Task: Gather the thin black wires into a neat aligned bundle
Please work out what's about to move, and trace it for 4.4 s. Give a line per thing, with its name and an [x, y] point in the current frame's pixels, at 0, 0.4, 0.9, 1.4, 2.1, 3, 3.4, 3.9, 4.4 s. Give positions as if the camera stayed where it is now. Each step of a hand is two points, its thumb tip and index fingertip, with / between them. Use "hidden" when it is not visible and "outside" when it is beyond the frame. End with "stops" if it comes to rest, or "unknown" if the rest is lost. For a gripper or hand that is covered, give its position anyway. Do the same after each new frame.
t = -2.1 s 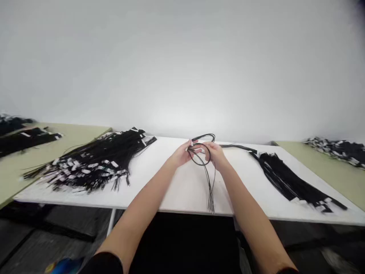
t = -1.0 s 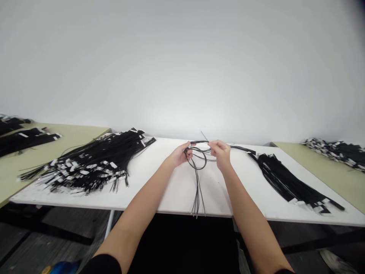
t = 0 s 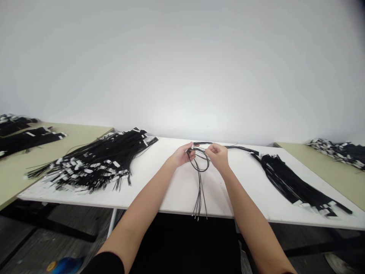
right hand: [206, 147]/[206, 147] [205, 147]/[205, 147] [203, 150]/[202, 149] [203, 149]/[203, 148] [215, 142]/[217, 138] [195, 151]/[196, 149] [201, 148]/[201, 148] [214, 141]/[209, 139] [223, 136]/[219, 135]

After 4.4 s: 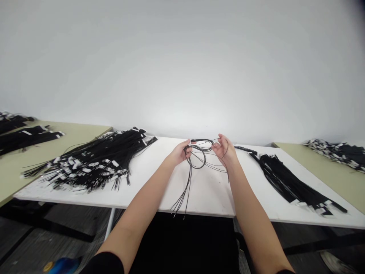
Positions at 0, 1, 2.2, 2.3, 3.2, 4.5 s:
black wire bundle with white connectors: [197, 153] [195, 156] [198, 157] [199, 156] [198, 120] [198, 104]
left hand: [190, 139]/[196, 144] [191, 141]/[195, 146] [194, 141]/[195, 147] [195, 141]/[195, 147] [196, 103]/[195, 111] [188, 92]/[193, 96]
right hand: [221, 136]/[218, 135] [201, 148]/[200, 148] [200, 146]/[200, 146] [201, 146]/[201, 146] [205, 108]/[199, 110] [200, 106]/[199, 109]

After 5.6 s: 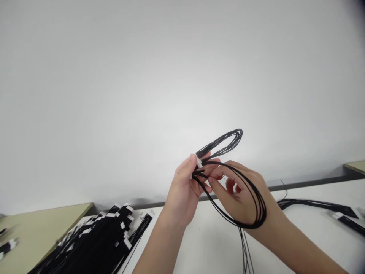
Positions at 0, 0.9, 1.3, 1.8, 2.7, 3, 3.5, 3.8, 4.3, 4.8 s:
black wire bundle with white connectors: [225, 175] [232, 179] [237, 182] [238, 185] [218, 177] [220, 180] [220, 182] stops
left hand: [196, 154]/[211, 155] [201, 159]/[220, 161] [206, 161]/[218, 175] [207, 162]/[221, 176] [192, 154]/[204, 159] [197, 158]/[210, 168] [200, 160]/[204, 179] [199, 160]/[205, 179] [199, 159]/[202, 178] [197, 157]/[211, 166]
right hand: [217, 182]/[211, 184] [212, 177]/[207, 180] [215, 181]/[215, 187] [212, 184]/[213, 191] [300, 131]/[284, 131] [247, 165]/[250, 170] [238, 178]/[248, 195] [236, 179]/[244, 197] [232, 180]/[237, 195] [235, 182]/[234, 195]

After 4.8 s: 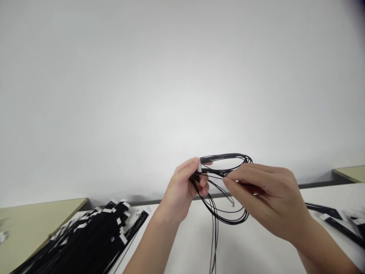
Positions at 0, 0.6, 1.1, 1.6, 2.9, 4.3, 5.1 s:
left hand: [198, 155]/[211, 165] [201, 160]/[206, 179] [204, 161]/[208, 179] [206, 159]/[212, 176] [193, 154]/[207, 157] [198, 157]/[212, 168] [199, 157]/[212, 167]
right hand: [234, 181]/[233, 192] [231, 179]/[237, 196] [229, 177]/[230, 186] [224, 172]/[222, 177] [225, 181]/[226, 187] [240, 171]/[238, 179] [239, 179]/[238, 188]

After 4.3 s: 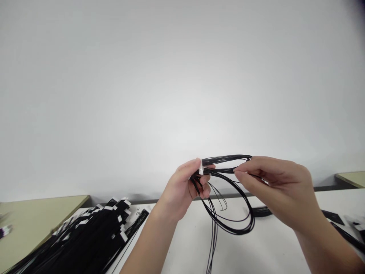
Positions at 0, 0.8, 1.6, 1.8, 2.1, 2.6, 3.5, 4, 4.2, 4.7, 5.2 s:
black wire bundle with white connectors: [222, 187] [222, 187] [223, 190] [224, 190] [219, 174] [215, 164] [217, 167] [221, 175] [221, 174] [220, 178] [221, 181]
left hand: [200, 158]/[214, 169] [200, 158]/[213, 168] [204, 160]/[215, 176] [204, 160]/[215, 175] [191, 152]/[202, 157] [186, 152]/[196, 152] [189, 153]/[200, 154] [195, 157]/[206, 160] [197, 156]/[207, 161] [196, 156]/[208, 162] [200, 158]/[206, 172]
right hand: [241, 173]/[239, 181] [240, 181]/[239, 189] [230, 174]/[228, 179] [230, 176]/[228, 182] [246, 159]/[251, 148] [213, 185]/[213, 193] [219, 180]/[216, 185] [264, 151]/[265, 157] [294, 147]/[282, 145] [323, 134]/[300, 134] [235, 174]/[236, 185]

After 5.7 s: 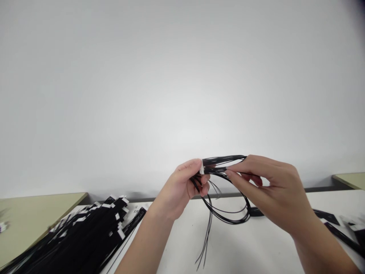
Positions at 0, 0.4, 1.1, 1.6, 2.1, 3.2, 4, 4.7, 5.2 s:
black wire bundle with white connectors: [221, 183] [223, 187] [222, 173] [223, 170] [220, 174] [223, 182] [223, 183] [222, 182] [223, 178]
left hand: [203, 159]/[208, 175] [206, 160]/[214, 175] [192, 152]/[204, 155] [190, 152]/[203, 155] [197, 153]/[209, 159] [202, 158]/[206, 175] [204, 159]/[211, 176] [204, 160]/[209, 178] [202, 159]/[210, 175]
right hand: [233, 174]/[230, 180] [231, 173]/[227, 180] [253, 153]/[255, 152] [215, 175]/[211, 177] [240, 167]/[242, 170] [236, 175]/[231, 177] [232, 173]/[228, 177] [229, 171]/[225, 175] [235, 163]/[232, 163]

